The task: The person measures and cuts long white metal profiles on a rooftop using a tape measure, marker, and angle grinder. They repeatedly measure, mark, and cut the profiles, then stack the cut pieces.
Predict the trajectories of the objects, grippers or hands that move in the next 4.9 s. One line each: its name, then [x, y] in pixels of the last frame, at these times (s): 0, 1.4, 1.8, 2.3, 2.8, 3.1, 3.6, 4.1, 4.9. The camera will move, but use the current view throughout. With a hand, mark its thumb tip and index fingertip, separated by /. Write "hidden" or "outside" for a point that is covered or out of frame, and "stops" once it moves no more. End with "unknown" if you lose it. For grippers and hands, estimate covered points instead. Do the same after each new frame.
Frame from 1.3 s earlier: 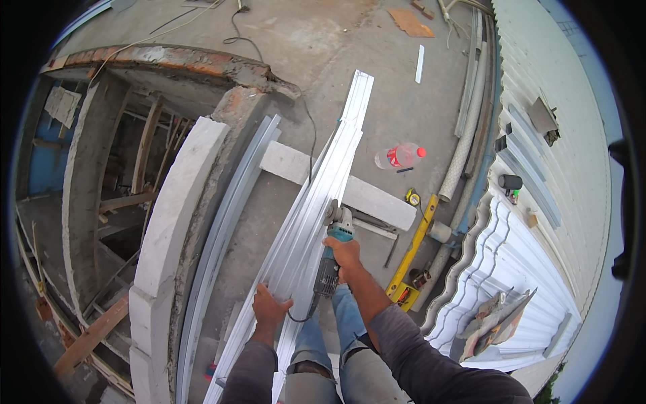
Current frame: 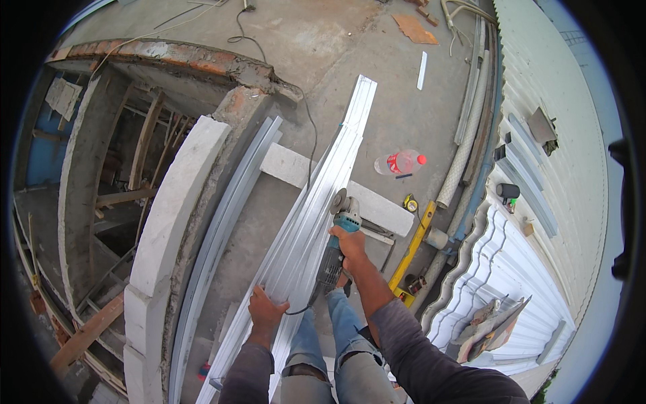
teal angle grinder: [340, 235] [348, 226] [344, 229] [345, 224] [339, 233] [341, 229] [346, 221] [348, 215] [351, 210]
long white metal profile: [291, 252] [299, 238] stops
left hand: [287, 305]/[261, 288] [293, 287]/[271, 261] [292, 289]/[270, 262] [293, 289]/[272, 265] stops
right hand: [331, 230]/[334, 232] [337, 225]/[341, 226] [333, 228]/[337, 227] [335, 221]/[339, 223] [329, 229]/[332, 231] [331, 226]/[335, 228] [335, 220]/[339, 222] [337, 213]/[341, 215] [340, 208]/[344, 210]

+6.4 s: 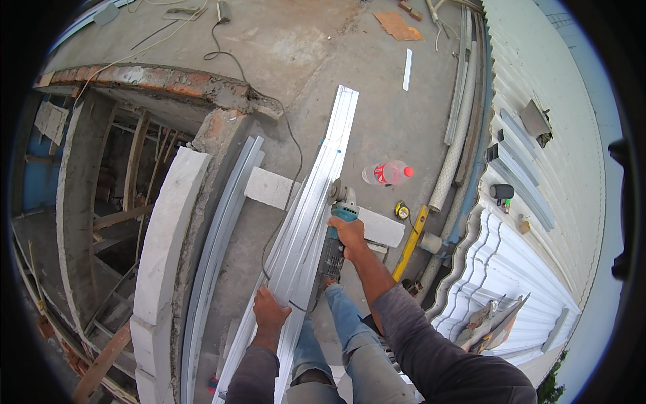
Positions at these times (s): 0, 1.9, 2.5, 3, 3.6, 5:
teal angle grinder: [339, 220] [346, 201] [346, 199] [347, 195] stops
right hand: [329, 221]/[333, 225] [337, 200]/[340, 203] [336, 199]/[340, 201] [337, 194]/[342, 196] [338, 191]/[342, 193] [343, 192]/[345, 192]

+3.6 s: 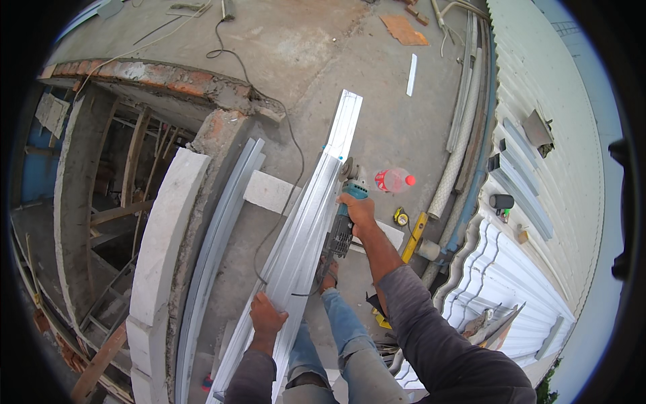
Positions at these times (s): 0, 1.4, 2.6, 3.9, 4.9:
teal angle grinder: [348, 200] [352, 200] [351, 199] [365, 196] [362, 227]
long white metal profile: [289, 257] [288, 256] [288, 255] [284, 257] [270, 265]
left hand: [285, 314]/[262, 295] [286, 315]/[263, 297] [287, 314]/[265, 297] [285, 316]/[263, 298] [264, 320]/[260, 298]
right hand: [339, 198]/[342, 199] [343, 199]/[346, 199] [342, 197]/[346, 196] [356, 199]/[362, 198] [352, 225]/[354, 225]

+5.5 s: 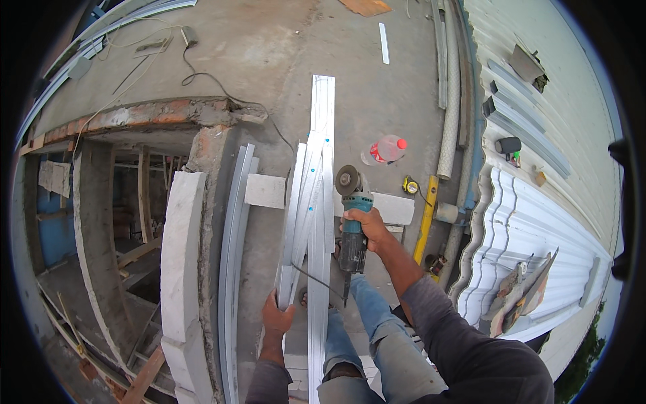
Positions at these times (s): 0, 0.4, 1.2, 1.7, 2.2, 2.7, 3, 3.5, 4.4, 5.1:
teal angle grinder: [354, 216] [359, 223] [376, 258] [347, 175] [337, 151] [331, 139] [331, 133] [332, 133] [389, 184] [494, 239]
long white metal profile: [288, 258] [280, 258] [286, 262] [276, 266] [271, 262] [273, 269] [273, 271] [274, 269] [275, 276] [270, 272]
left hand: [289, 306]/[275, 290] [279, 309]/[278, 299] [288, 307]/[271, 289] [281, 313]/[275, 298] [273, 302]/[265, 295] [274, 296]/[263, 303] [274, 295]/[264, 303] [274, 295]/[264, 304] [276, 306]/[269, 307] [279, 303]/[262, 298]
right hand: [346, 214]/[346, 215] [348, 225]/[351, 223] [367, 260]/[369, 257] [345, 190]/[361, 173] [349, 165]/[351, 144] [349, 149]/[343, 127] [348, 140]/[340, 121] [350, 138]/[340, 120] [380, 192]/[383, 185] [498, 229]/[491, 227]

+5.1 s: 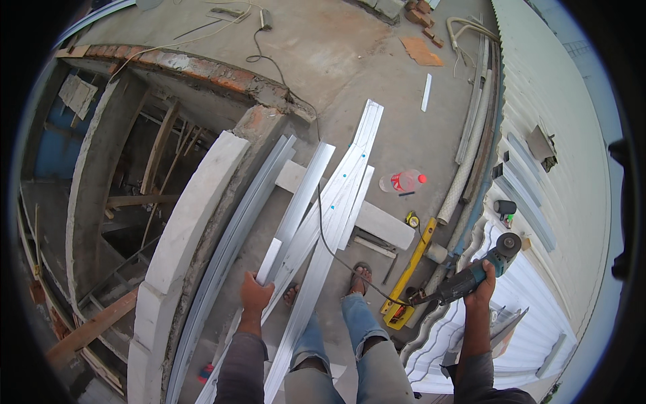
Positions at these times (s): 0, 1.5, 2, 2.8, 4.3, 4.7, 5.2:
teal angle grinder: [479, 271] [532, 254] [508, 269] [513, 235] [429, 199] [429, 199] hidden
long white metal profile: [275, 252] [279, 277] [279, 277] [279, 277] [253, 249] [262, 270] [252, 327]
left hand: [271, 285]/[256, 276] [440, 292]/[430, 276] [479, 282]/[473, 274] [362, 308]/[350, 300] [251, 306]/[237, 282] [266, 298]/[251, 280] [282, 286]/[262, 273]
right hand: [484, 262]/[479, 262] [543, 245]/[532, 240] [515, 261]/[503, 258] [508, 234]/[491, 231] [421, 202]/[428, 198] [421, 205]/[429, 203] [402, 216]/[405, 201]

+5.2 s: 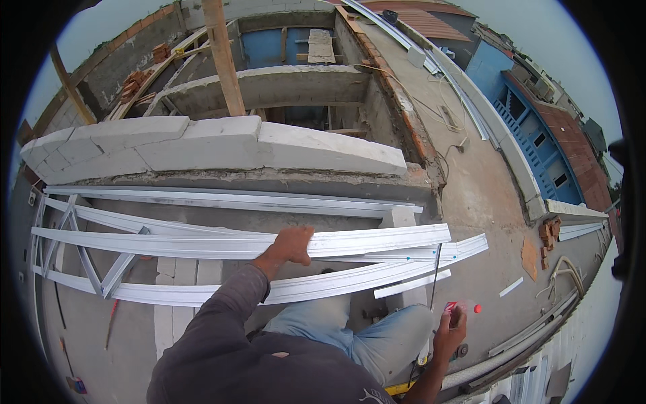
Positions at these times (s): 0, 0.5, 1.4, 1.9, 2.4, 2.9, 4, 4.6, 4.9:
long white metal profile: [242, 246] [176, 247] [146, 261] [296, 248] [304, 239] [303, 246] [182, 259] [183, 226] [180, 206]
left hand: [305, 262]/[308, 237] [245, 265]/[226, 245] [133, 267]/[148, 248] [152, 241]/[157, 238] [174, 239]/[171, 238] [159, 241]/[167, 238] [169, 253]/[174, 250] [181, 220]/[185, 217] [178, 203]/[185, 202]
right hand: [445, 316]/[455, 310] [317, 262]/[307, 229] [324, 290]/[314, 254] [304, 270]/[300, 243] [308, 248]/[309, 237] [331, 261]/[329, 239] [343, 274]/[347, 250] [367, 256]/[375, 231] [354, 238]/[357, 211]

